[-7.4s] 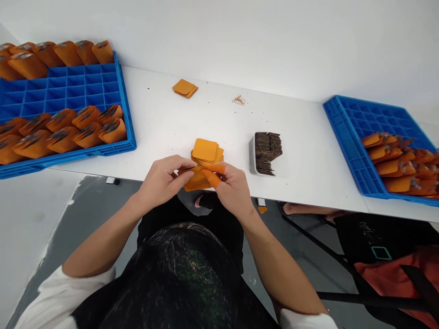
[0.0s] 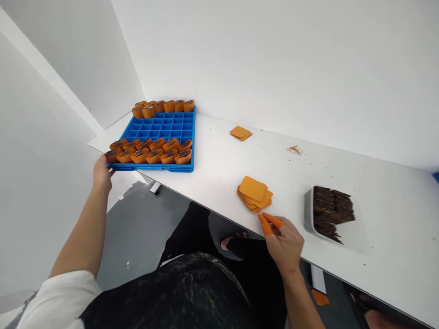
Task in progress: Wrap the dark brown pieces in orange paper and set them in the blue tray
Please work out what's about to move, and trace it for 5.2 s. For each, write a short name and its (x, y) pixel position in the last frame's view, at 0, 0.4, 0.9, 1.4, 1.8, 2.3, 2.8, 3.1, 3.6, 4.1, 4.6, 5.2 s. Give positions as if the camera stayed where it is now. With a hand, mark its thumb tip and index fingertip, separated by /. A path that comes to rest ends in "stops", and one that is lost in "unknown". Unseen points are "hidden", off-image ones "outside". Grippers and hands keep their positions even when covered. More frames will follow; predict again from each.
blue compartment tray: (159, 136) (161, 136) (174, 140) (179, 142) (172, 144) (175, 139) (177, 137) (177, 134) (177, 128) stops
left hand: (102, 154)/(105, 156) (102, 158)/(112, 165) (126, 183)/(133, 189) (142, 171)/(146, 166) (150, 179)/(152, 175) (181, 170)/(179, 166) (197, 164)/(194, 160) (199, 162)/(195, 157) (196, 182)/(195, 182) (197, 178)/(192, 178) stops
right hand: (262, 216)/(262, 214) (264, 214)/(266, 213) (236, 202)/(239, 198) (213, 160)/(225, 155) (218, 146)/(220, 146) (221, 158)/(228, 153) (246, 201)/(251, 190) (251, 213)/(257, 204) (262, 228)/(265, 224) (290, 242)/(286, 238) (347, 222)/(338, 218) (340, 215)/(331, 213)

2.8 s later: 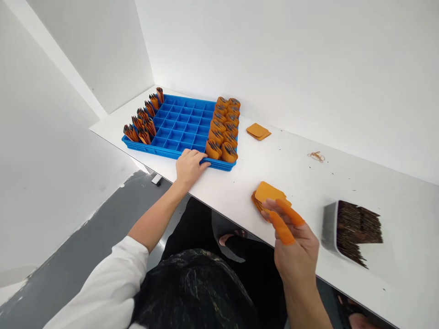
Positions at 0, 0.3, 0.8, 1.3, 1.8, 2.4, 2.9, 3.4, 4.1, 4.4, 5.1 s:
blue compartment tray: (185, 128) (185, 125) (186, 119) stops
dark brown piece: hidden hidden hidden hidden hidden hidden hidden hidden hidden (363, 233) (418, 250)
left hand: (209, 162)/(206, 157) (211, 160)/(208, 154) (208, 182)/(205, 182) (208, 178)/(202, 177) (206, 178)/(202, 176) (204, 179)/(203, 176) (211, 183)/(206, 181) (219, 192)/(213, 190) (218, 191)/(214, 189) (218, 192)/(214, 190) (276, 195)/(261, 179)
right hand: (271, 215)/(276, 202) (274, 229)/(280, 217) (280, 242)/(280, 236) (315, 263)/(310, 257) (379, 246)/(367, 240) (368, 236)/(356, 231) (373, 237)/(356, 228) (375, 239)/(355, 229) (370, 239)/(354, 231) (371, 242)/(356, 235) (433, 261)/(433, 260)

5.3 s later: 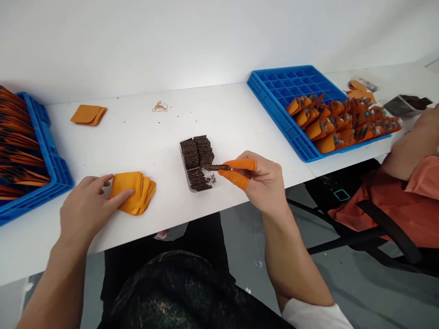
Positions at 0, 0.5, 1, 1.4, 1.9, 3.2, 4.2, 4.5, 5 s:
orange paper sleeve: (126, 187) (114, 183) (94, 216) (77, 238) (79, 256) (92, 252) (101, 248) (82, 263) (84, 260)
dark brown piece: (215, 167) (222, 181) (175, 221) (56, 308) (97, 254) (58, 292) (69, 279) (64, 284) (88, 262)
left hand: (128, 187)/(112, 178) (114, 187)/(112, 185) (97, 219)/(93, 227) (80, 246)/(77, 256) (76, 269)/(83, 270) (81, 257)/(79, 269) (82, 262)/(88, 265) (83, 262)/(81, 273) (78, 265)/(85, 261)
right hand: (220, 172)/(222, 169) (225, 187)/(229, 184) (178, 229)/(184, 226) (44, 327)/(79, 302) (92, 265)/(109, 244) (77, 286)/(62, 295) (92, 272)/(78, 278) (88, 278)/(74, 285) (87, 273)/(86, 274)

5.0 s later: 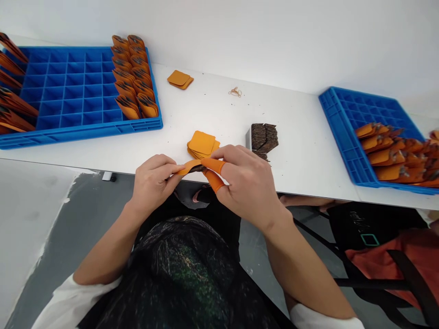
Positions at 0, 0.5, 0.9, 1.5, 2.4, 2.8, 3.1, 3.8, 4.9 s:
orange paper sleeve: (193, 167) (191, 168) (196, 164) (183, 170) (108, 110) (111, 114) (107, 110) stops
dark brown piece: (198, 168) (196, 159) (198, 158) hidden hidden hidden hidden hidden hidden
orange paper sleeve: (202, 142) (202, 142) (202, 142) (202, 142) (202, 142) (202, 142) (202, 142) (200, 140) (186, 133)
left hand: (184, 170)/(184, 172) (184, 171)/(181, 172) (185, 166)/(183, 171) (186, 171)/(188, 170) (100, 103)/(109, 109) (103, 110)/(110, 110) (136, 129)/(138, 130) (200, 142)/(190, 138) (190, 144)/(185, 141)
right hand: (210, 169)/(202, 172) (203, 168)/(202, 167) (211, 165)/(208, 164) (195, 170)/(192, 171) (208, 165)/(208, 161) (208, 165)/(208, 161) (208, 165)/(207, 164) (270, 152)/(263, 150) (292, 134)/(286, 137)

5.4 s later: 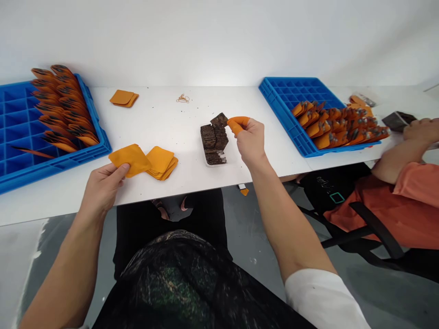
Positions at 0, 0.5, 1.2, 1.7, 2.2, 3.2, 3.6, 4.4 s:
orange paper sleeve: (130, 160) (135, 167) (147, 181) (138, 187) (144, 184) (147, 183) (144, 188) (56, 179)
dark brown piece: (219, 122) (207, 142) (162, 174) (159, 176) (146, 187) (152, 180) (146, 187) hidden
right hand: (228, 124)/(226, 124) (222, 141)/(222, 142) (174, 177)/(176, 172) (167, 177)/(167, 176) (170, 189)/(161, 189) (165, 181)/(155, 178) (159, 185)/(152, 185) (157, 183)/(154, 179)

